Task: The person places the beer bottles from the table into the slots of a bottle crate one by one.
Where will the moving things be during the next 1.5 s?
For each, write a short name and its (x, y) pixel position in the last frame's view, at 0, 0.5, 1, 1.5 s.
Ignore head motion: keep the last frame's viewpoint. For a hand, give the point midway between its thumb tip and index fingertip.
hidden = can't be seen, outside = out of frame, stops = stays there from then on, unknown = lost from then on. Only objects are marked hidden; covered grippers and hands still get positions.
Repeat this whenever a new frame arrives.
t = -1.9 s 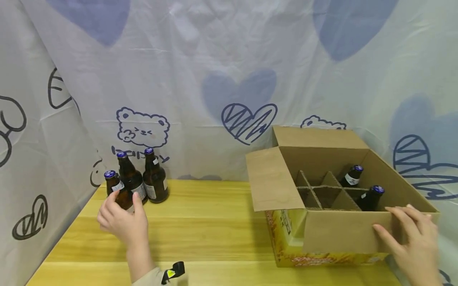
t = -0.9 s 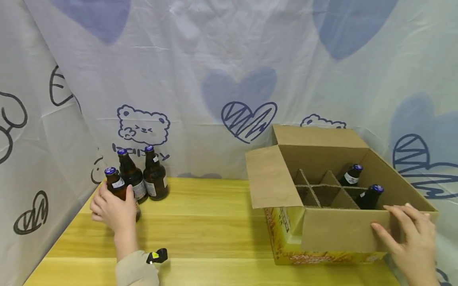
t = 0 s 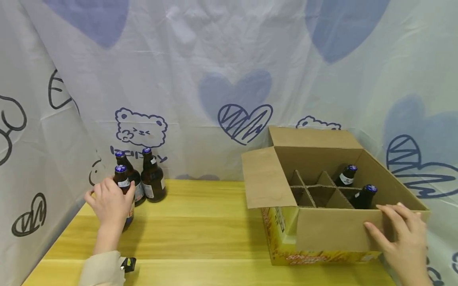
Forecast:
brown beer bottle with blue cap: (125, 199) (143, 177) (179, 158) (227, 138)
left hand: (128, 178) (150, 158) (192, 143) (240, 125)

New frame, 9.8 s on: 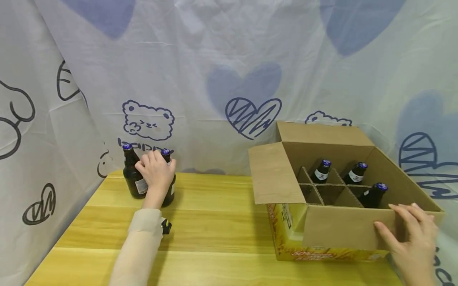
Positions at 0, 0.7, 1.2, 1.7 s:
brown beer bottle with blue cap: (167, 180) (178, 169) (190, 145) (232, 126)
left hand: (167, 156) (178, 142) (196, 115) (238, 93)

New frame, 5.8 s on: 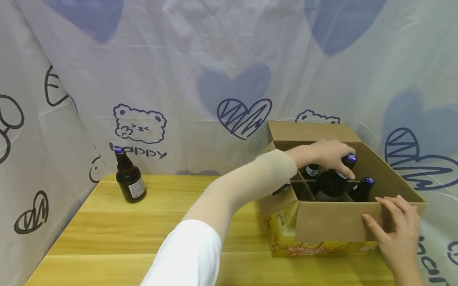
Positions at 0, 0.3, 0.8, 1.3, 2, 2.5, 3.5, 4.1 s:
brown beer bottle with blue cap: (333, 180) (325, 187) (325, 191) stops
left hand: (344, 167) (332, 175) (331, 173) (313, 172) (257, 180) (194, 174) (125, 154) (127, 154)

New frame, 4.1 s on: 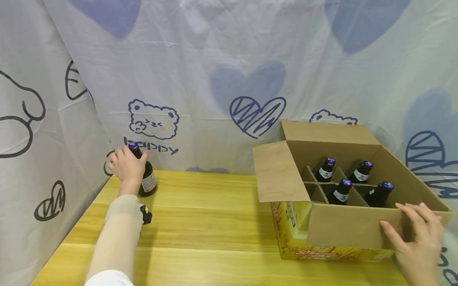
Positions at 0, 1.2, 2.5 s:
brown beer bottle with blue cap: (143, 172) (171, 176) (244, 138)
left hand: (140, 149) (174, 154) (254, 110)

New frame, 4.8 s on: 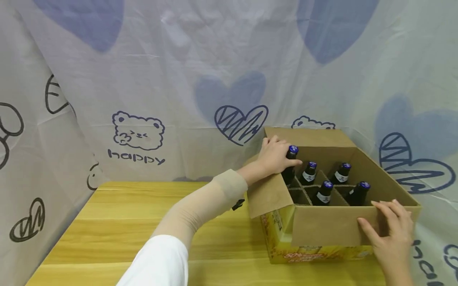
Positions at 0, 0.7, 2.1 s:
brown beer bottle with blue cap: (288, 167) hidden (273, 168)
left hand: (292, 155) (284, 153) (157, 192)
right hand: (357, 209) (357, 209) (309, 196)

